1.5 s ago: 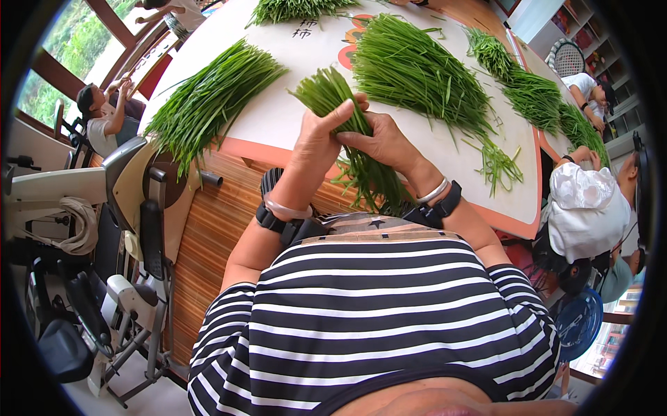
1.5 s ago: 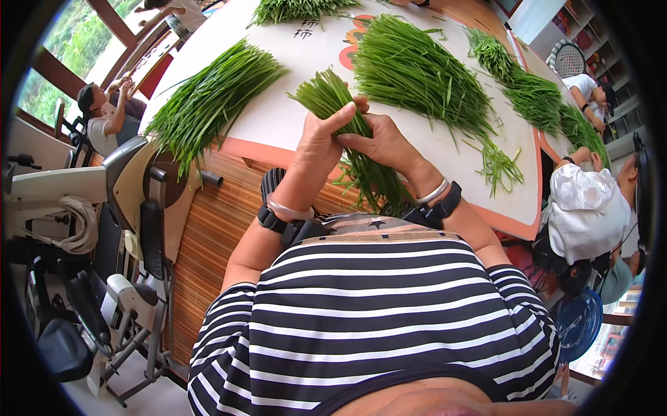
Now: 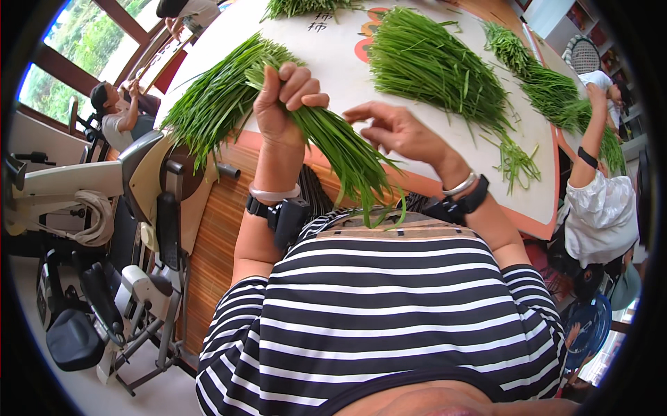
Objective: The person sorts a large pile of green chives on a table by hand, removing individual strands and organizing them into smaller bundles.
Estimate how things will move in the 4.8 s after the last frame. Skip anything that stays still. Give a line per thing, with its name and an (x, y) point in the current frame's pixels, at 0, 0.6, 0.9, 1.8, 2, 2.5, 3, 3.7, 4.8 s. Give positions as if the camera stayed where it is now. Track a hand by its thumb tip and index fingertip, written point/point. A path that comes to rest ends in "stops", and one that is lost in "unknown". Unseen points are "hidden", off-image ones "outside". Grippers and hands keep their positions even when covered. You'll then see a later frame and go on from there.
small bunch of green chives: (328, 133) (375, 146) (381, 143) stops
left hand: (262, 66)/(278, 78) (353, 81)/(356, 93) (369, 86)/(376, 90) (375, 88)/(381, 87) (375, 88)/(382, 87) (372, 88)/(380, 90) (373, 88)/(379, 88) (368, 88)/(374, 99) (370, 88)/(377, 93)
right hand: (363, 132)/(349, 122) (423, 67)/(426, 63) (421, 65)/(424, 65) (409, 67)/(409, 64) (408, 65)/(409, 64) (413, 63)/(417, 62) (392, 90)/(394, 88) (408, 66)/(413, 63) (400, 65)/(399, 61)

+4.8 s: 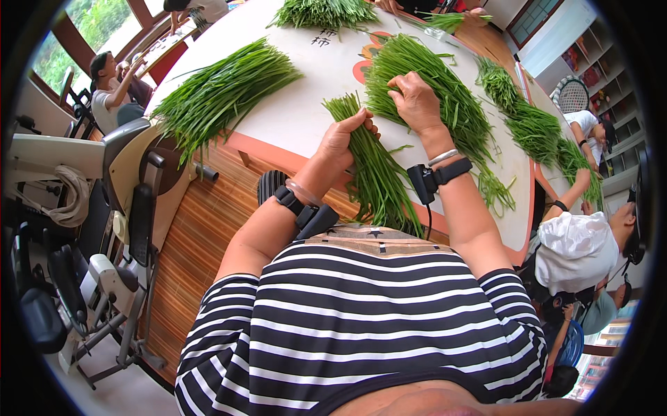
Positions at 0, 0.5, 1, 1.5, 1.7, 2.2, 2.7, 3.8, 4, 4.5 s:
small bunch of green chives: (369, 162) (370, 161) (366, 162) (358, 170) (360, 168) (364, 166) (370, 165) (354, 169) (357, 170) (359, 173)
left hand: (363, 108)/(369, 114) (363, 108)/(371, 104) (352, 106)/(361, 110) (350, 113)/(355, 118) (359, 115)/(364, 118) (363, 115)/(367, 121) (369, 109)/(374, 110) (359, 115)/(356, 123) (362, 116)/(357, 126) (370, 121)/(364, 131)
right hand: (393, 90)/(394, 86) (393, 91)/(397, 89) (388, 127)/(389, 123) (389, 125)/(394, 124) (379, 124)/(383, 125) (397, 109)/(399, 107) (386, 122)/(390, 117) (423, 117)/(416, 114) (452, 128)/(451, 123) (463, 137)/(461, 130)

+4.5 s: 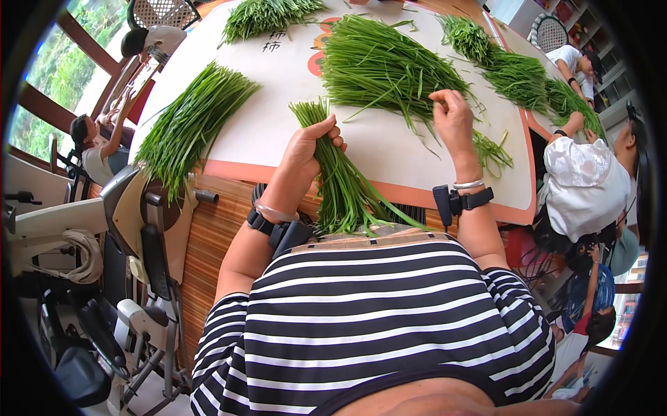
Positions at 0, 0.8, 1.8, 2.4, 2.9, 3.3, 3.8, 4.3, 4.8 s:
single chive strand: hidden hidden hidden hidden (358, 155) (365, 137) hidden hidden hidden
single chive strand: hidden hidden (385, 116) (385, 116) (385, 116) (385, 116) (385, 116) (380, 127) (330, 131)
left hand: (332, 114)/(329, 125) (348, 117)/(348, 123) (347, 118)/(352, 123) (337, 119)/(344, 119) (320, 122)/(329, 122) (327, 124)/(333, 125) (309, 116)/(316, 119) (328, 118)/(336, 120) (333, 111)/(341, 113)
right hand: (439, 103)/(434, 97) (388, 111)/(388, 101) (429, 87)/(432, 82) (369, 126)/(374, 124) (372, 138)/(363, 142) (384, 140)/(385, 142) (484, 132)/(480, 129) (391, 121)/(395, 119) (360, 127)/(362, 128)

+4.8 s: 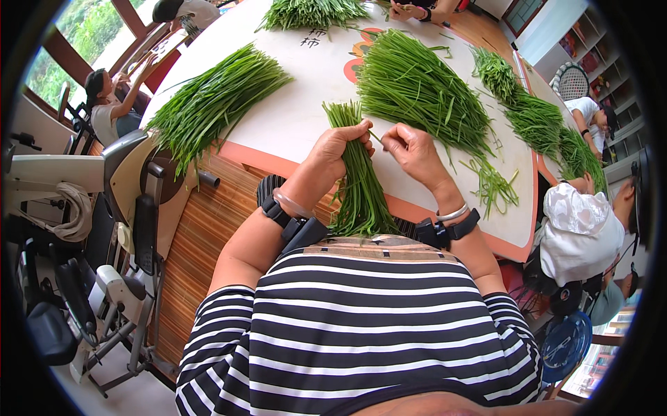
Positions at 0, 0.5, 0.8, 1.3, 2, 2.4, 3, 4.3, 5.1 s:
small bunch of green chives: (357, 171) (355, 166) (359, 164) (352, 165) (353, 169) (324, 164) (346, 170) stops
single chive strand: hidden hidden hidden hidden hidden (385, 125) (367, 153) hidden hidden
left hand: (364, 120)/(370, 123) (355, 113)/(358, 120) (361, 112)/(366, 112) (348, 115)/(355, 118) (350, 115)/(353, 120) (307, 104)/(316, 110) (347, 118)/(355, 120) (356, 120)/(355, 128) (352, 122)/(357, 127)
right hand: (386, 141)/(388, 142) (399, 95)/(402, 94) (399, 97)/(403, 95) (387, 113)/(390, 112) (367, 127)/(370, 122) (396, 130)/(401, 126) (367, 142)/(370, 142) (393, 98)/(398, 93) (369, 136)/(369, 126)

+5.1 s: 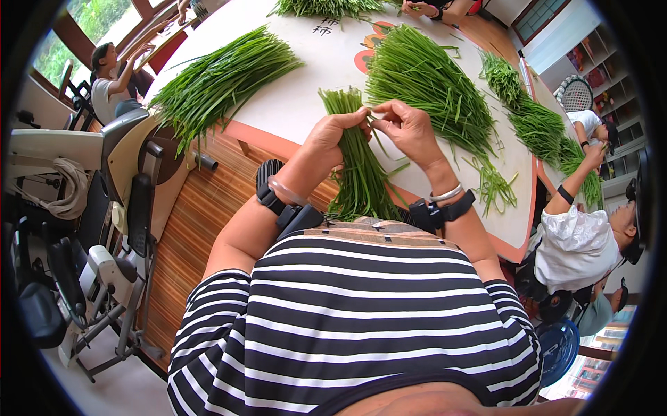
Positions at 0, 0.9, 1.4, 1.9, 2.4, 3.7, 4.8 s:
small bunch of green chives: (356, 156) (350, 159) (361, 158) (321, 150) (351, 161) (351, 163) (346, 157)
left hand: (361, 109)/(366, 115) (357, 109)/(357, 114) (370, 110)/(376, 110) (314, 89)/(322, 93) (361, 111)/(364, 113) (359, 115)/(361, 118) (355, 108)/(353, 114)
right hand: (377, 124)/(377, 114) (403, 111)/(407, 107) (380, 122)/(386, 119) (417, 130)/(422, 127) (395, 121)/(400, 123) (396, 115)/(401, 116) (399, 102)/(402, 99)

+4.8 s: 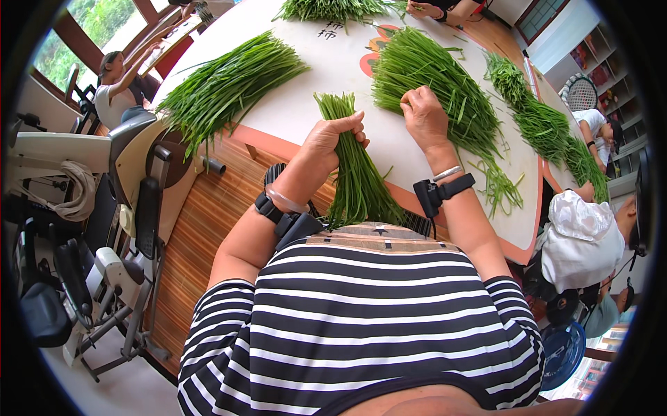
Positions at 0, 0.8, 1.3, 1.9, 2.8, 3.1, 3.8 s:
right hand: (404, 105)/(406, 102) (402, 118)/(406, 119) (386, 119)/(388, 120) (400, 116)/(403, 116) (379, 136)/(383, 129) (385, 123)/(387, 123) (402, 114)/(406, 115)

